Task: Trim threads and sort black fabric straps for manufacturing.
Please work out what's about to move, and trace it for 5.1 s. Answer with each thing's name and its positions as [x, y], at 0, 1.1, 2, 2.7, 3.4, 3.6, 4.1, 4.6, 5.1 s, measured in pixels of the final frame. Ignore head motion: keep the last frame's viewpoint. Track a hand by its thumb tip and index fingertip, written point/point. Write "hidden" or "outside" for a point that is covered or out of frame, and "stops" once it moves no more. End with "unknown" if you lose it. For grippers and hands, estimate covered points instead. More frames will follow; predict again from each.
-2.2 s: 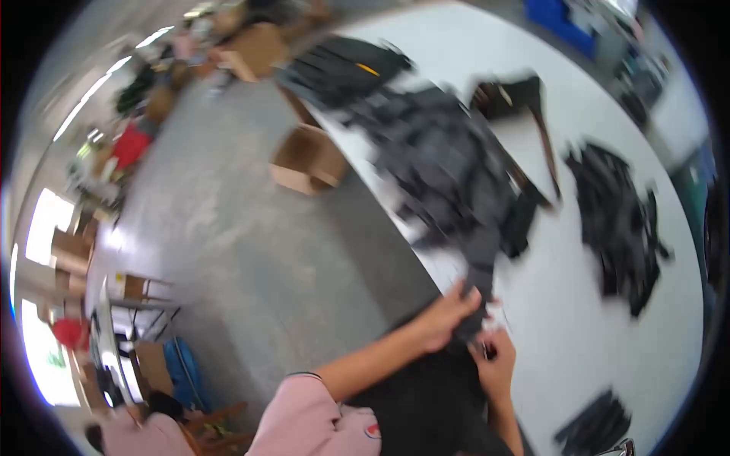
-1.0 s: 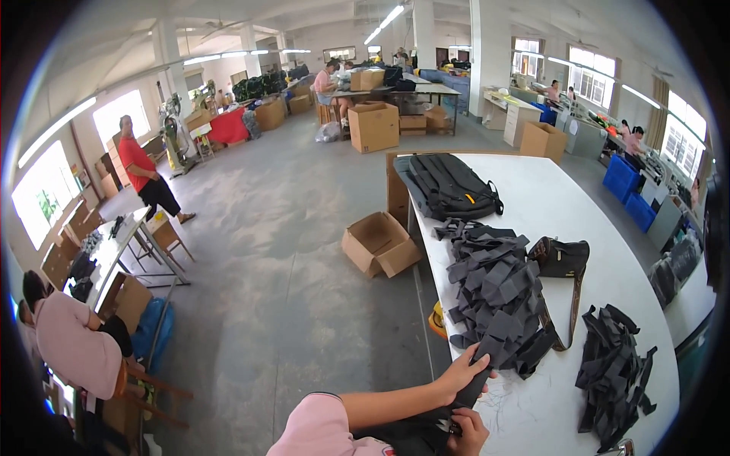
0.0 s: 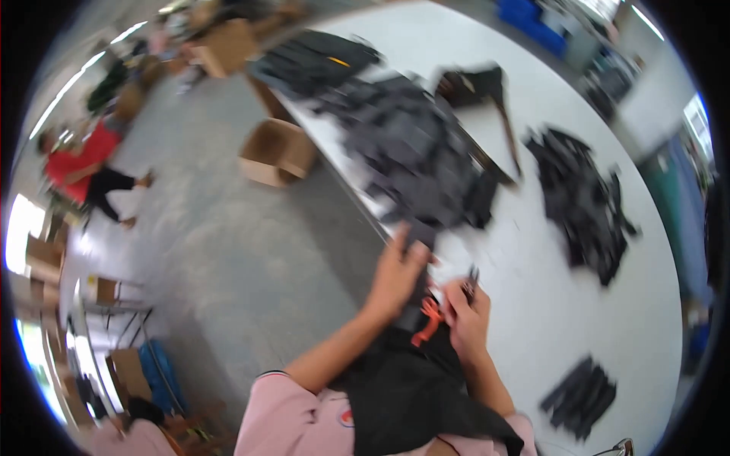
black thread snips with orange loop: [470, 285] [449, 306] [441, 309] [448, 315] [515, 276] [507, 274] [495, 300] [492, 305] [493, 308]
dark gray fabric strap: [415, 268] [432, 268] [434, 274] [442, 271] [468, 303] [480, 297] [451, 301] [451, 304] [453, 308]
left hand: [425, 244]/[410, 223] [438, 244]/[435, 238] [439, 248]/[441, 247] [444, 253]/[448, 255] [464, 314]/[462, 309] [480, 316]/[477, 300] [464, 295]/[465, 279] [466, 300]/[465, 279] [467, 309]/[467, 286]
right hand: [451, 287]/[442, 286] [453, 316]/[461, 303] [443, 316]/[449, 304] [449, 320]/[455, 311] [501, 275]/[498, 280] [495, 275]/[488, 279] [492, 298]/[497, 290] [489, 312]/[499, 299] [488, 311]/[495, 303]

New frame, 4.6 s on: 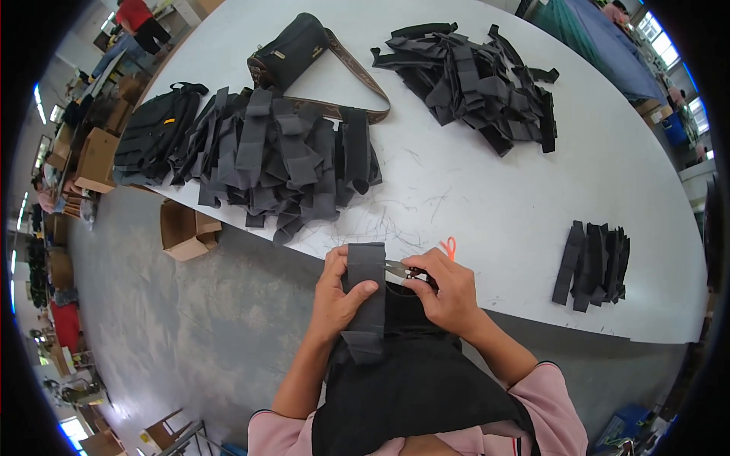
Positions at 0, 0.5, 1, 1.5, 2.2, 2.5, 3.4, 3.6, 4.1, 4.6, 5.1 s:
black thread snips with orange loop: [408, 271] [410, 276] [396, 278] [420, 274] [410, 325] [455, 273] [416, 247] [424, 252] [433, 273] [417, 283] [418, 283]
dark gray fabric strap: [366, 296] [369, 301] [370, 302] [376, 285] [385, 265] [408, 262] [389, 267] [392, 276] [376, 277] [380, 282] [384, 295]
left hand: [377, 284]/[367, 260] [383, 294]/[371, 267] [387, 303]/[376, 271] [360, 245]/[368, 249] [360, 213]/[374, 219] [361, 220]/[383, 223] [385, 266]/[385, 260] [392, 270]/[397, 266] [376, 272]/[376, 273] [385, 282]/[385, 279] [385, 297]/[387, 292]
right hand: [411, 279]/[410, 262] [408, 281]/[408, 269] [397, 284]/[399, 270] [410, 284]/[416, 267] [414, 313]/[385, 307] [440, 263]/[435, 268] [398, 257]/[400, 248] [402, 260]/[408, 250] [427, 279]/[435, 260] [417, 287]/[420, 273] [424, 290]/[422, 275]

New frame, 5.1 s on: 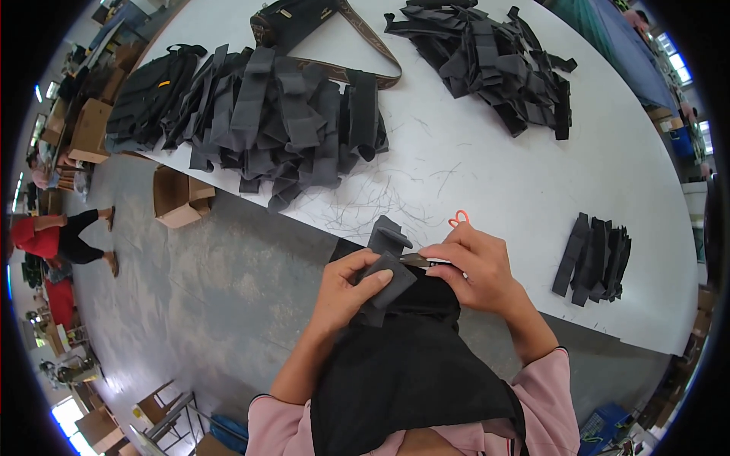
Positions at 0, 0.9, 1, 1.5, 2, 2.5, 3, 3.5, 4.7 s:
black thread snips with orange loop: [427, 262] [417, 266] [417, 266] [416, 270] [426, 273] [431, 272] [429, 274] [426, 277] [445, 235]
dark gray fabric strap: [388, 272] [388, 275] [388, 275] [391, 279] [385, 265] [392, 266] [344, 227] [348, 223] [387, 247]
left hand: [388, 274]/[390, 269] [392, 282]/[391, 276] [393, 282]/[392, 275] [395, 286]/[393, 279] [397, 277]/[391, 266] [403, 282]/[396, 272] [384, 269]/[388, 258] [381, 267]/[392, 256] [394, 252]/[382, 242]
right hand: [432, 270]/[432, 253] [426, 275]/[425, 258] [426, 275]/[425, 258] [425, 278]/[424, 261] [429, 282]/[431, 263] [430, 277]/[435, 261] [431, 282]/[436, 265] [430, 291]/[434, 272] [440, 251]/[438, 231]

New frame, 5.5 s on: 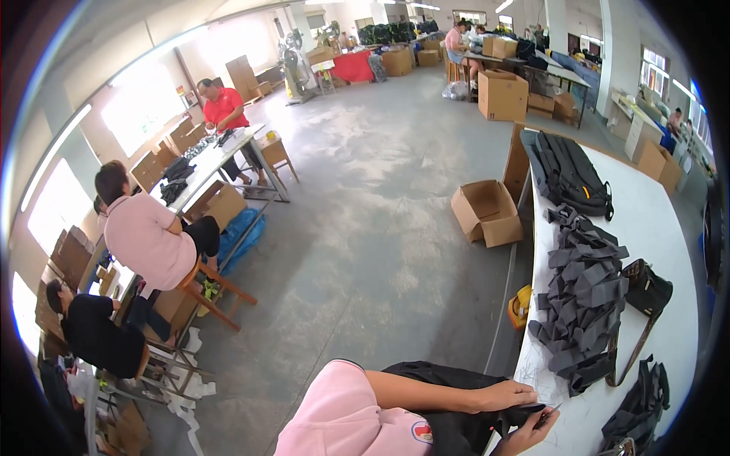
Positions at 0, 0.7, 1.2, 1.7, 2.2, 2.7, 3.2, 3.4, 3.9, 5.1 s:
black thread snips with orange loop: [545, 417] [534, 419] [525, 407] [511, 405] [520, 420] [535, 453] [531, 434] [517, 429] [496, 421] [490, 408]
dark gray fabric strap: [519, 413] [510, 414] [503, 403] [497, 382] [509, 398] [547, 429] [521, 411] [513, 410] [494, 377] [486, 386]
left hand: [534, 399]/[529, 407] [518, 411]/[518, 418] [509, 405]/[511, 395] [504, 378]/[505, 382] [518, 394]/[520, 391] [543, 435]/[550, 429] [537, 399]/[540, 394] [522, 396]/[528, 391] [508, 365]/[509, 367] [499, 378]/[498, 380]
right hand: [540, 406]/[542, 405] [528, 409]/[525, 406] [519, 397]/[517, 389] [499, 392]/[498, 393] [506, 410]/[517, 406] [520, 448]/[536, 437] [515, 420]/[530, 419] [512, 412]/[518, 412] [488, 416]/[507, 414] [484, 412]/[492, 407]

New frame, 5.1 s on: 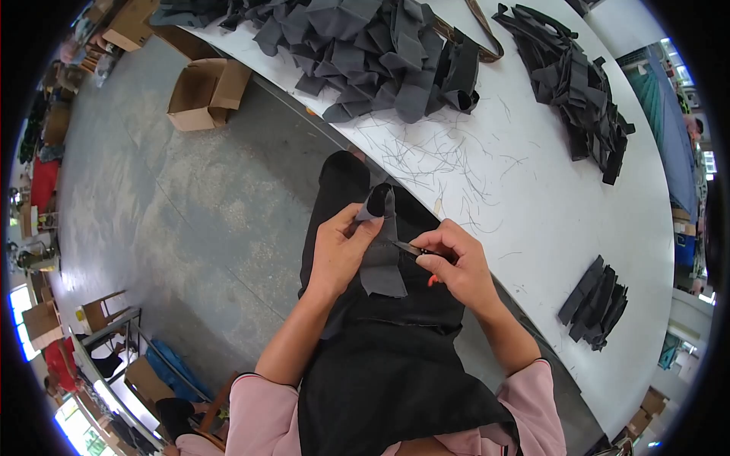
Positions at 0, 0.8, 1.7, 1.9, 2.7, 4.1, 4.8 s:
black thread snips with orange loop: [417, 251] [421, 254] [418, 256] [420, 263] [419, 267] [437, 232] [444, 245]
dark gray fabric strap: [381, 239] [383, 238] [391, 248] [388, 248] [391, 249] [401, 217] [406, 229]
left hand: [378, 216]/[381, 214] [381, 215]/[383, 217] [392, 227]/[396, 220] [389, 226]/[392, 217] [389, 231]/[392, 216] [404, 209]/[401, 202] [407, 203]/[410, 212]
right hand: [419, 262]/[419, 246] [424, 260]/[427, 245] [417, 267]/[421, 250] [424, 270]/[427, 255] [421, 275]/[427, 259] [418, 238]/[426, 232] [418, 249]/[424, 246]

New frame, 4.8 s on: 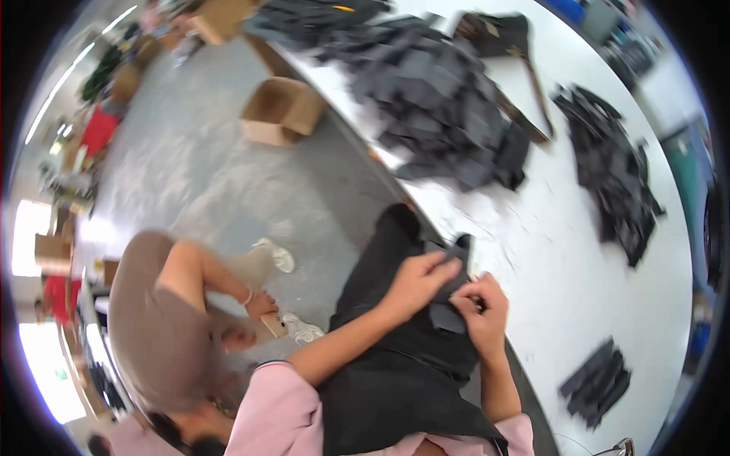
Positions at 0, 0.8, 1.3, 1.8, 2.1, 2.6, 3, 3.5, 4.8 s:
black thread snips with orange loop: [476, 302] [477, 311] [472, 298] [448, 330] [515, 308] [589, 373] [607, 401] [591, 363] [541, 311]
dark gray fabric strap: [448, 283] [446, 277] [445, 276] [445, 289] [485, 284] hidden hidden hidden hidden
dark gray fabric strap: [586, 366] [586, 366] [586, 366] [586, 366] [586, 366] [596, 359] [577, 369] [521, 335] [497, 285]
bunch of black fabric straps: [598, 382] [598, 382] [598, 382] [598, 382] [598, 382] [598, 382] [591, 389] [583, 350] [596, 350]
left hand: [455, 261]/[455, 269] [451, 256]/[457, 258] [447, 254]/[450, 253] [458, 274]/[458, 284] [491, 268]/[487, 279] [484, 149]/[501, 130] [513, 197]/[535, 182] [535, 348]/[561, 331] [521, 327]/[529, 287]
right hand: [454, 301]/[459, 299] [454, 310]/[463, 301] [470, 304]/[481, 295] [455, 330]/[452, 316] [499, 305]/[494, 318] [588, 371]/[592, 369] [605, 394]/[608, 400] [588, 361]/[600, 361] [523, 307]/[533, 301]

